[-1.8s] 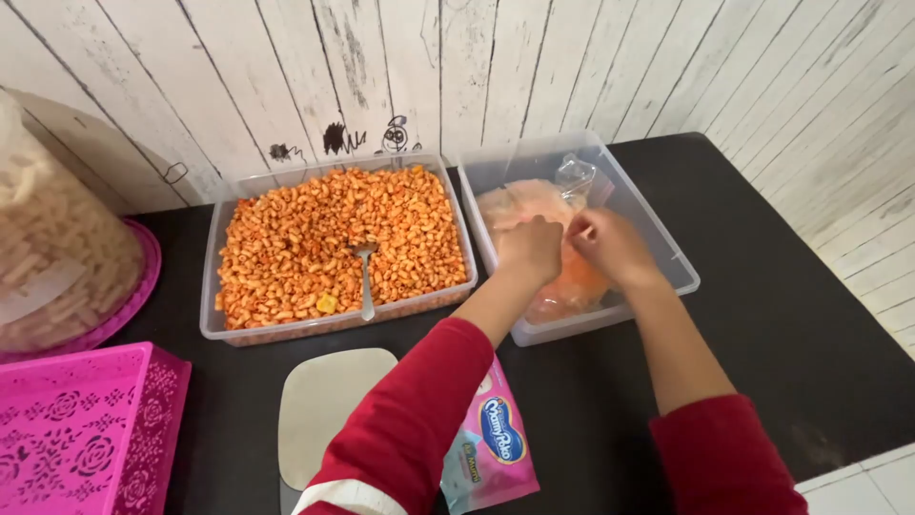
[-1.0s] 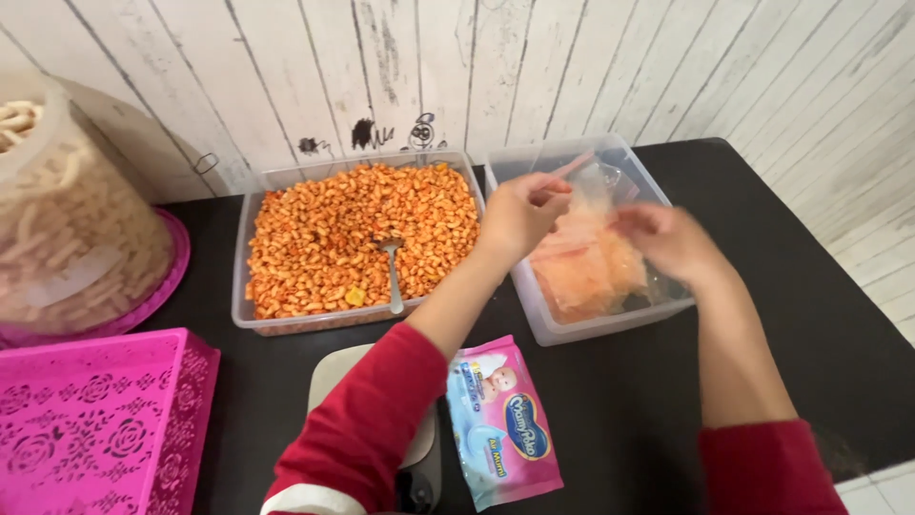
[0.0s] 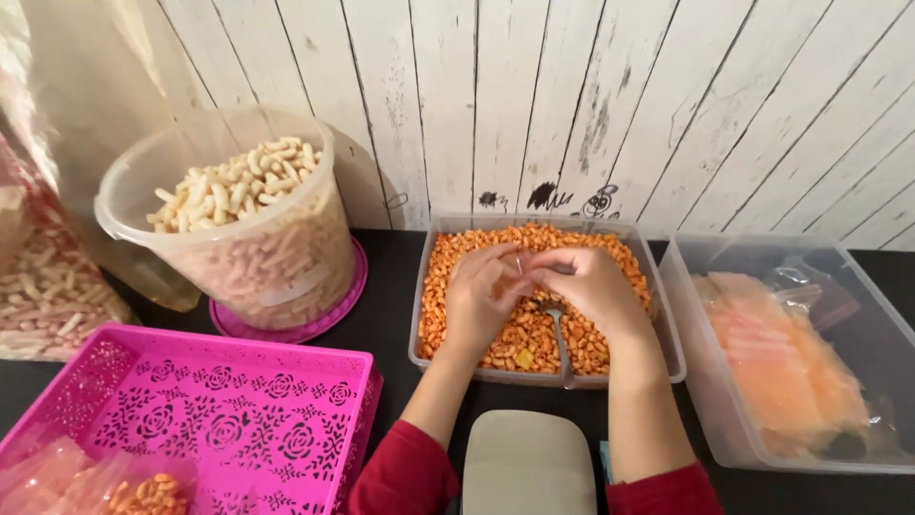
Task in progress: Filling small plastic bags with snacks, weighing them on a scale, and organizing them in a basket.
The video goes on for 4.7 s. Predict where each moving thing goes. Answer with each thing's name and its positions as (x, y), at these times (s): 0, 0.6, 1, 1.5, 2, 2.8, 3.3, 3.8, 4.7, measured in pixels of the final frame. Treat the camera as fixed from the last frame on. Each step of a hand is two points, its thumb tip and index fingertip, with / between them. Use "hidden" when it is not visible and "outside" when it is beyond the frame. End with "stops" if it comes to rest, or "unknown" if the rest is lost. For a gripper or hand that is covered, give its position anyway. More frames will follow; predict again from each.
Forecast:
metal spoon: (560, 340) (560, 340) (547, 336) (544, 317) (565, 272) (601, 245) (587, 233) (568, 270) (609, 243)
small clear zip bag: (518, 275) (517, 274) (503, 266) (502, 265) (503, 267) (514, 275) (507, 273) (505, 270) (516, 277)
left hand: (535, 282)/(521, 277) (546, 293)/(528, 246) (528, 271)/(502, 234) (527, 272)/(502, 237) (533, 278)/(506, 239) (546, 296)/(517, 246) (535, 282)/(510, 242) (533, 276)/(506, 237) (547, 297)/(516, 242)
right hand: (532, 275)/(524, 260) (560, 271)/(540, 266) (544, 338)/(550, 328) (538, 312)/(536, 310) (565, 262)/(559, 272) (634, 223)/(620, 233) (608, 219)/(599, 225) (571, 259)/(563, 272) (639, 225)/(625, 233)

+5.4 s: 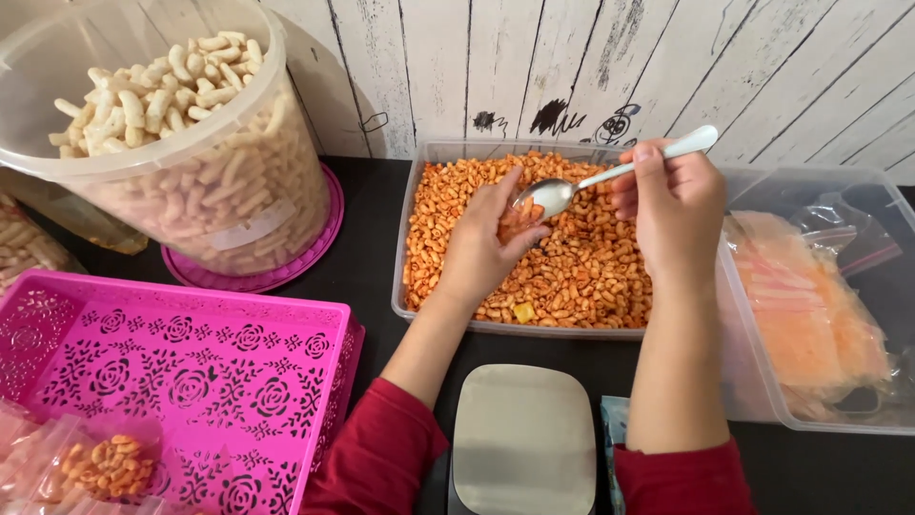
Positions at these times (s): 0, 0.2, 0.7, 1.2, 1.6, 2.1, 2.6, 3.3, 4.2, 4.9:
metal spoon: (612, 172) (605, 177) (644, 174) (574, 294) (563, 294) stops
small clear zip bag: (519, 217) (519, 217) (491, 205) (519, 261) (541, 370) (523, 437) (523, 437) (492, 431) (139, 460) (127, 461)
left hand: (549, 233)/(516, 166) (552, 240)/(524, 171) (531, 215)/(487, 156) (506, 236)/(542, 204) (551, 341)/(546, 322) (500, 402)/(480, 359) (499, 386)/(490, 359) (497, 465)/(479, 417) (94, 472)/(91, 473) (310, 389)/(284, 368)
right hand: (651, 146)/(628, 163) (630, 151)/(611, 167) (682, 156)/(661, 166) (563, 313)/(566, 294) (562, 357)/(565, 330) (566, 416)/(579, 379) (585, 411)/(585, 382) (516, 424)/(513, 411) (155, 447)/(158, 430) (393, 353)/(396, 328)

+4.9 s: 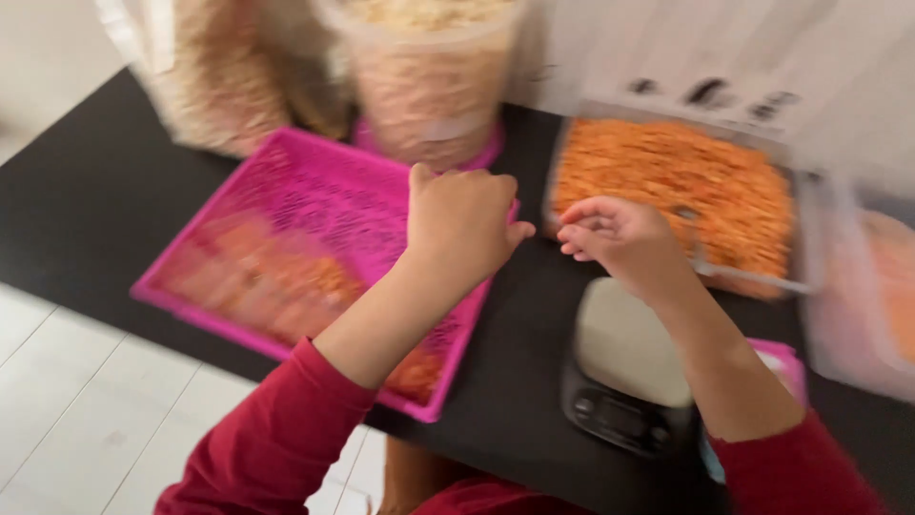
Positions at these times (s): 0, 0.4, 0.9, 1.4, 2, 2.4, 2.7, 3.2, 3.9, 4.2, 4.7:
small clear zip bag: hidden hidden hidden hidden hidden outside outside outside outside (890, 233) (703, 160)
left hand: (520, 227)/(503, 210) (851, 276)/(833, 270) (863, 303)/(869, 296) (869, 298)/(894, 291) (875, 289)/(882, 277) (913, 290)/(913, 283) outside outside outside (850, 224)/(855, 192) (700, 165)/(684, 158)
right hand: (564, 232)/(565, 218) (903, 293)/(913, 281) (877, 343)/(878, 312) (904, 337)/(899, 304) (914, 337)/(908, 306) outside (892, 347)/(867, 331) outside outside outside (732, 162)/(752, 124)

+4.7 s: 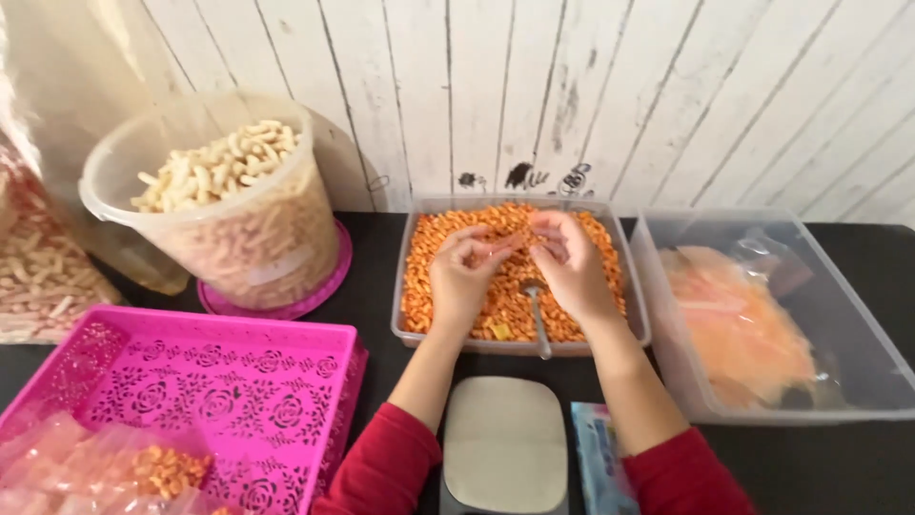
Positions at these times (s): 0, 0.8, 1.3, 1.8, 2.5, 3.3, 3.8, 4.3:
metal spoon: (538, 318) (538, 318) (538, 318) (534, 316) (595, 214) (565, 244) (560, 224) (577, 207)
small clear zip bag: (510, 249) (491, 265) (493, 265) (475, 250) (473, 249) (479, 253) (486, 258) (478, 254)
left hand: (510, 253)/(495, 249) (515, 288)/(502, 234) (516, 289)/(504, 235) (504, 261)/(485, 227) (505, 261)/(483, 226) (507, 272)/(486, 228) (514, 278)/(494, 233) (505, 262)/(488, 228)
right hand: (533, 247)/(538, 211) (518, 257)/(489, 254) (513, 262)/(496, 254) (527, 323)/(534, 318) (605, 209)/(602, 213) (577, 233)/(565, 241) (574, 208)/(562, 219) (592, 194)/(580, 201)

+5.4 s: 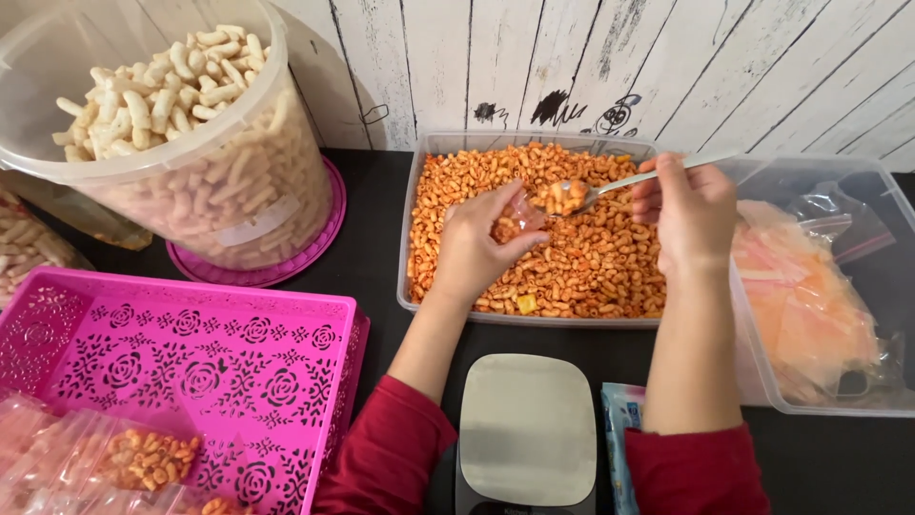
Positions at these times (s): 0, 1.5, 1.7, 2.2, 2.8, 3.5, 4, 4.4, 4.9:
metal spoon: (635, 179) (570, 285) (570, 283) stops
small clear zip bag: (518, 219) (529, 243) (544, 289) (528, 431) (525, 422) (524, 421) (277, 481) (186, 449) (172, 459)
left hand: (550, 242)/(524, 184) (527, 214)/(544, 205) (547, 258)/(544, 247) (519, 403)/(516, 379) (494, 380)/(477, 344) (509, 383)/(505, 371) (247, 511)/(234, 492) (149, 470)/(147, 472) (133, 487)/(101, 483)
right hand: (667, 158)/(648, 168) (554, 332)/(561, 282) (567, 311)/(566, 276) (547, 401)/(547, 386) (589, 397)/(589, 364) (552, 403)/(557, 361) (293, 450)/(275, 436) (187, 434)/(179, 432) (207, 452)/(207, 440)

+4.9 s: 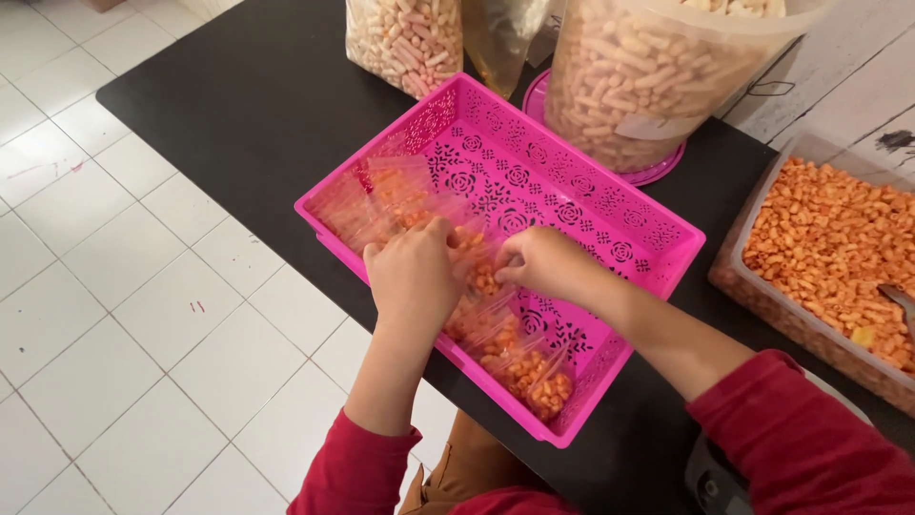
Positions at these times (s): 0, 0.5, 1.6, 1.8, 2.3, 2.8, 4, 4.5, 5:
metal spoon: (908, 315) (908, 315) (908, 315) (908, 315) (908, 315) (908, 315) outside outside outside
small clear zip bag: hidden hidden outside outside outside outside (912, 249) (910, 251) (905, 254)
left hand: (465, 268)/(448, 252) (716, 342)/(711, 319) outside outside outside outside outside outside outside
right hand: (504, 280)/(499, 272) (776, 335)/(768, 315) outside outside outside outside outside outside outside

